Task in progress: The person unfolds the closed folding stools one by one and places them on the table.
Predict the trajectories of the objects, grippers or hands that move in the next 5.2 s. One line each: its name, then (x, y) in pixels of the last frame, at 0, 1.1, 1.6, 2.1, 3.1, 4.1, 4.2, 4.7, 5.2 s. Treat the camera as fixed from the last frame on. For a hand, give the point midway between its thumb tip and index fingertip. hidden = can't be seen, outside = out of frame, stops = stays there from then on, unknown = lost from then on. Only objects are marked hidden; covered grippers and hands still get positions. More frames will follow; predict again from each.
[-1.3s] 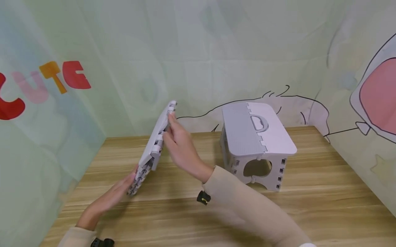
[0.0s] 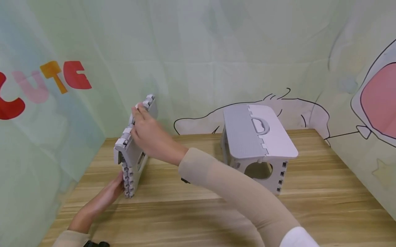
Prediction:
light gray folding stool: (134, 146) (123, 147) (121, 146) (120, 146) (121, 145) stops
left hand: (121, 169) (113, 167) (112, 165) (109, 163) (116, 167) stops
right hand: (128, 117) (111, 117) (107, 116) (106, 116) (108, 117) (124, 155) (123, 157) (114, 168) (116, 170)

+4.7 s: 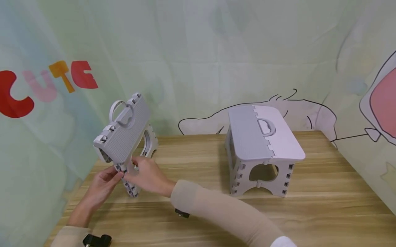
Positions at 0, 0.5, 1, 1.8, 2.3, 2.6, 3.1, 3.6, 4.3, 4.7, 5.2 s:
light gray folding stool: (128, 143) (129, 143) (129, 143) (132, 145) (135, 146) (137, 146) (140, 147) (142, 147) (144, 148) stops
right hand: (120, 167) (121, 169) (122, 169) (129, 170) (135, 170) (139, 170) (143, 171) (147, 172) (152, 172) (154, 172) (157, 173)

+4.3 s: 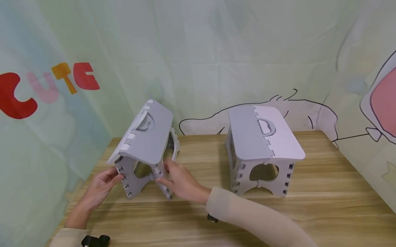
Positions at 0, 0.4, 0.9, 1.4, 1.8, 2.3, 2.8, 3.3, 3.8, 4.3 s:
left hand: (120, 169) (120, 170) (121, 169) (120, 169) (119, 170) (119, 170) (99, 146) (126, 137) unknown
right hand: (153, 172) (155, 172) (157, 173) (160, 172) (162, 171) (162, 170) (162, 135) (150, 130) stops

